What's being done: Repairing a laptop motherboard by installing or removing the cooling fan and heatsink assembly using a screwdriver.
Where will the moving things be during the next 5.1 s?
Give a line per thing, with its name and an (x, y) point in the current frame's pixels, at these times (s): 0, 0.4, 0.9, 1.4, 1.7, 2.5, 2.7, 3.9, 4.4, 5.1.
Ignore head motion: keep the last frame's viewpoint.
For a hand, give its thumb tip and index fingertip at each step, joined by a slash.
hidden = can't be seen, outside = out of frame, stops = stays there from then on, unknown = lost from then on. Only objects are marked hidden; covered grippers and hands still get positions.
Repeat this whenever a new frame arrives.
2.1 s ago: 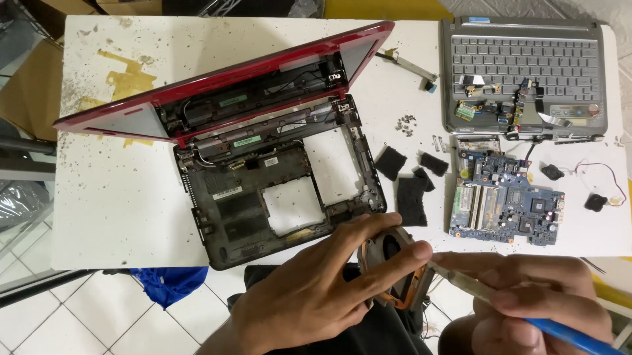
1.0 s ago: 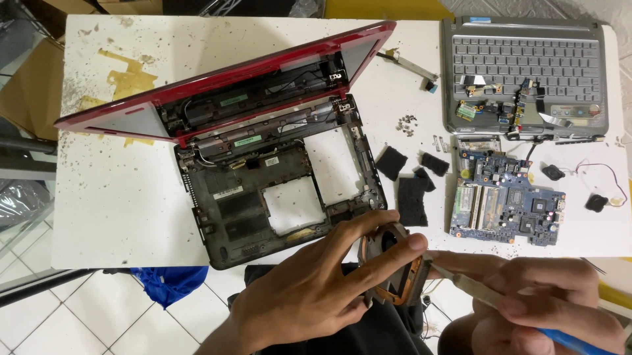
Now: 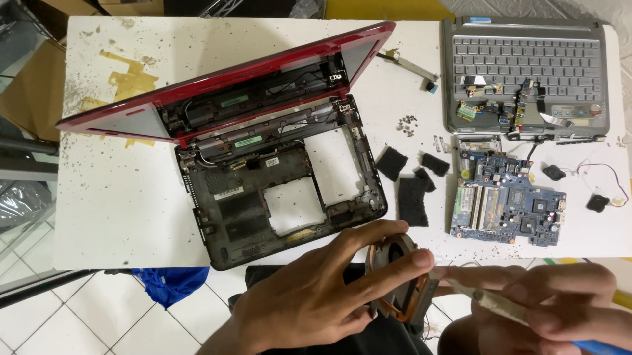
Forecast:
cooling fan and copper heatsink assembly: (403, 280) (399, 277) (397, 270) (404, 303) (402, 307) (407, 295) (407, 294) (389, 312) (395, 314) (392, 330)
blue-handled craft knife: (538, 323) (516, 320) (496, 318) (512, 318) (494, 329) (521, 300) (511, 295) (496, 318) (474, 330) (504, 332)
left hand: (369, 309)/(418, 257) (367, 284)/(414, 259) (361, 277)/(413, 256) outside/(418, 251) outside/(418, 250) (375, 331)/(426, 260) (372, 335)/(424, 257) outside/(407, 257) outside/(410, 263) (262, 354)/(425, 285)
right hand: (529, 288)/(510, 306) (461, 277)/(526, 311) (446, 284)/(465, 300) (466, 302)/(528, 322) (458, 270)/(481, 301) (448, 288)/(456, 300) (450, 308)/(460, 299) (500, 339)/(509, 327) (434, 331)/(464, 309) (469, 331)/(488, 310)

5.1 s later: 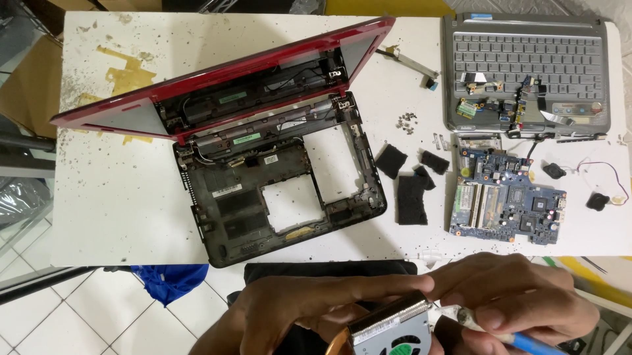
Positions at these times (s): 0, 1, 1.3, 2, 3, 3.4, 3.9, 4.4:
cooling fan and copper heatsink assembly: (390, 333) (392, 336) (391, 336) (387, 336) (382, 335) (373, 326) stops
blue-handled craft knife: (504, 335) (505, 335) (504, 335) (512, 344) (500, 338) (500, 317) (405, 329) (400, 326)
left hand: outside/(424, 287) outside/(422, 294) outside/(424, 291) (237, 350)/(422, 295) (232, 348)/(417, 296) (239, 347)/(413, 268) (240, 349)/(408, 271) (252, 350)/(392, 275)
right hand: (468, 335)/(488, 313) (453, 333)/(487, 314) (441, 335)/(479, 315) (443, 336)/(479, 319) (443, 321)/(466, 318) (461, 303)/(476, 296) (423, 347)/(418, 337) (432, 334)/(405, 329)

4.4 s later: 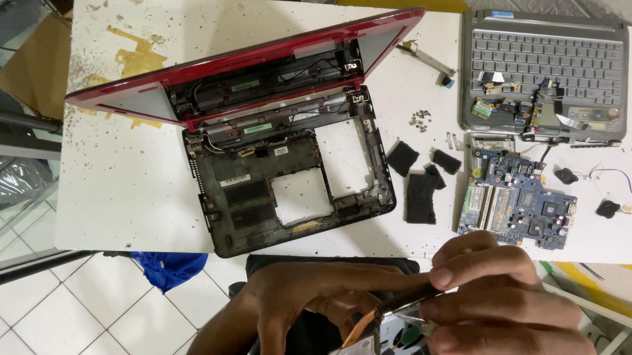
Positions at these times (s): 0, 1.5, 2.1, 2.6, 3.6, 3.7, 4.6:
cooling fan and copper heatsink assembly: (395, 325) (407, 337) (398, 331) (375, 283) (382, 198) (382, 196) (375, 197)
blue-handled craft knife: (429, 328) (453, 345) (442, 324) (533, 261) (484, 215) (468, 215) (425, 185)
left hand: (276, 347)/(411, 274) (278, 350)/(423, 295) outside/(418, 296) outside/(397, 206) (380, 234)/(387, 172) (383, 231)/(387, 169) (402, 263)/(354, 150)
right hand: (466, 340)/(432, 331) (456, 352)/(457, 349) (446, 346)/(448, 327) (513, 246)/(508, 247) (463, 234)/(494, 193) (449, 240)/(473, 195) (417, 204)/(431, 166)

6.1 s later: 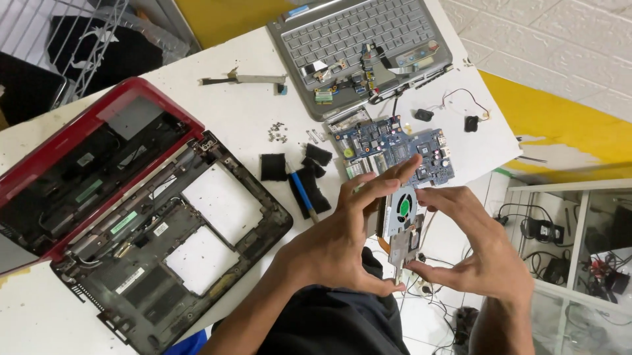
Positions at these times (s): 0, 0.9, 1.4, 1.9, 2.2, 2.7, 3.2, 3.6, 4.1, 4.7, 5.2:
cooling fan and copper heatsink assembly: (403, 225) (463, 190) (455, 173) (442, 187) (439, 183) (432, 181) (475, 158) (468, 158) (459, 158) (401, 168) (451, 155)
blue laptop motherboard: (393, 158) (393, 158) (393, 158) (393, 158) (393, 158) (393, 158) (395, 164) (397, 167) (393, 169) (365, 177) (356, 170)
left hand: (407, 295)/(402, 195) (395, 210)/(397, 120) (414, 169)/(407, 129) (436, 196)/(467, 132) (447, 184)/(462, 142) (440, 175)/(440, 126) (410, 188)/(386, 119) (408, 215)/(404, 124) (401, 220)/(414, 137) (372, 232)/(379, 143) (352, 225)/(346, 136)
right hand: (406, 268)/(419, 196) (440, 224)/(489, 154) (436, 226)/(463, 155) (425, 225)/(484, 157) (424, 219)/(478, 164) (422, 215)/(441, 187) (467, 202)/(490, 158) (457, 202)/(484, 162) (455, 200)/(477, 158) (413, 206)/(415, 163) (454, 216)/(449, 153)

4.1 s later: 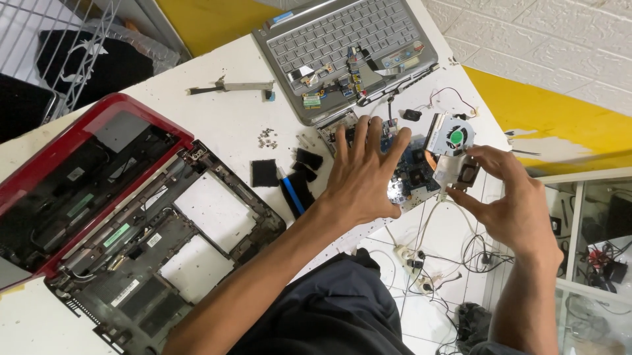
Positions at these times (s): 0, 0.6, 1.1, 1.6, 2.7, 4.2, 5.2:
cooling fan and copper heatsink assembly: (452, 153) (392, 167) (441, 154) (396, 140) (384, 200) (348, 144) (330, 143)
blue laptop motherboard: (387, 164) (351, 179) (335, 175) (317, 177) (305, 182) (285, 181) (290, 183)
left hand: (396, 218)/(405, 133) (365, 232)/(368, 142) (344, 227)/(332, 137) (348, 221)/(314, 154) (339, 223)/(300, 163) (320, 213)/(286, 172) (321, 225)/(293, 170)
right hand: (450, 197)/(471, 152) (406, 206)/(406, 162) (446, 218)/(439, 152) (434, 193)/(379, 136) (383, 200)/(412, 207) (344, 161)/(366, 182) (326, 166)/(344, 152)

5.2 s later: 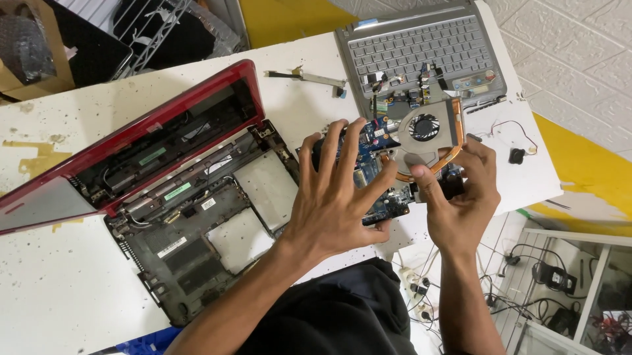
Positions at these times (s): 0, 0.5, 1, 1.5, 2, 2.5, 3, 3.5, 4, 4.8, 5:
cooling fan and copper heatsink assembly: (425, 143) (424, 146) (420, 148) (408, 154) (360, 176) (305, 214) (357, 327) (345, 245) (309, 222) (248, 224) (245, 222)
blue-handled craft knife: hidden hidden hidden hidden hidden hidden (300, 205) (300, 205) (313, 199) (328, 193) (322, 191)
blue laptop motherboard: (379, 173) (379, 176) (380, 179) (378, 188) (320, 215) (267, 251) (270, 317) (279, 294) (269, 276) (221, 277) (218, 274)
left hand: (392, 220)/(390, 160) (392, 232)/(391, 166) (397, 235)/(395, 172) (376, 239)/(375, 183) (296, 242)/(286, 201) (265, 261)/(257, 253) (289, 352)/(276, 341) (291, 314)/(276, 314) (284, 295)/(277, 267) (221, 281)/(216, 277) (220, 264)/(212, 258)
right hand: (417, 164)/(435, 155) (413, 169)/(434, 161) (412, 172)/(473, 165) (397, 198)/(396, 173) (351, 224)/(355, 189) (312, 255)/(309, 218) (345, 293)/(340, 282) (330, 268)/(324, 239) (301, 235)/(311, 225) (359, 190)/(361, 181) (353, 182)/(354, 173)

